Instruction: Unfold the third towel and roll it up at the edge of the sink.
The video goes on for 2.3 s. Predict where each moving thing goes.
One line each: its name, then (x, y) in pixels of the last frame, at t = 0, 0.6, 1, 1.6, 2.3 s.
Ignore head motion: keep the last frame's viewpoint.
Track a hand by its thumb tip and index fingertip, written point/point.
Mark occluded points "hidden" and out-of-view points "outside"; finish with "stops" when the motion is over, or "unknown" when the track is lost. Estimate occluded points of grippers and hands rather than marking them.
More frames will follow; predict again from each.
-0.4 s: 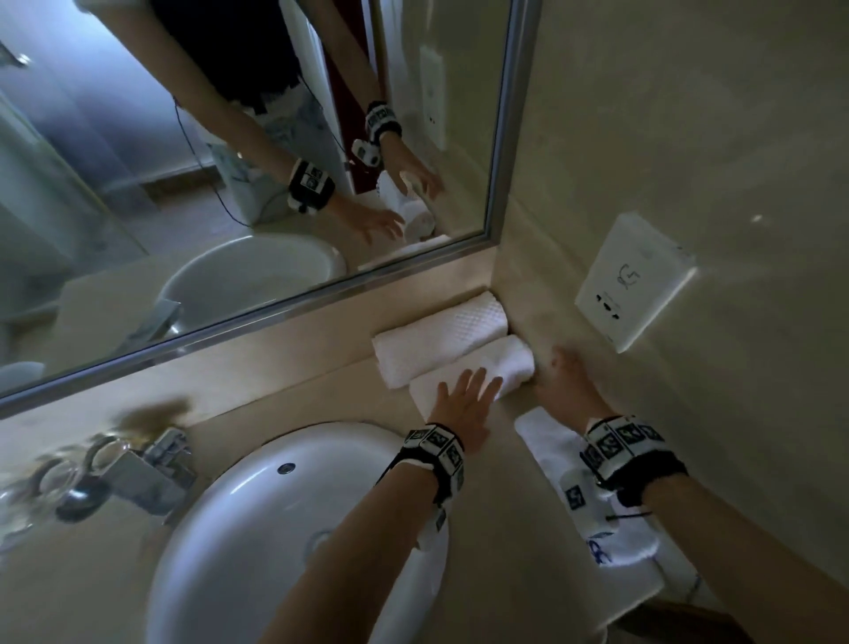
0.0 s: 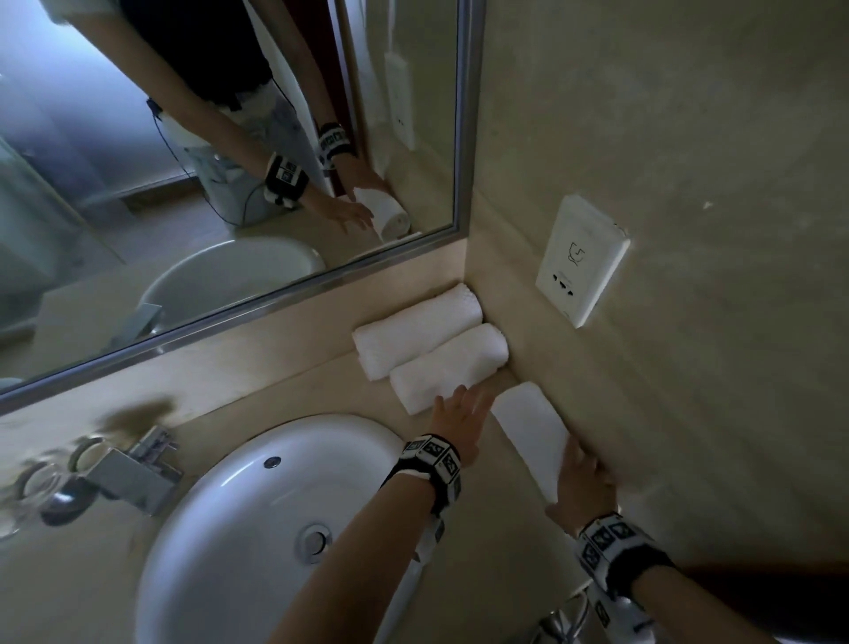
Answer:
rolled white towel: (541, 440) (485, 433) (469, 398) (470, 395) (460, 403)
left hand: (471, 448)/(487, 393) (454, 480)/(468, 415) (451, 466)/(440, 401) (458, 381)/(439, 356) (423, 386)/(407, 362)
right hand: (541, 506)/(581, 432) (528, 482)/(503, 417) (505, 413)/(497, 379) (466, 374)/(457, 350) (470, 348)/(476, 323)

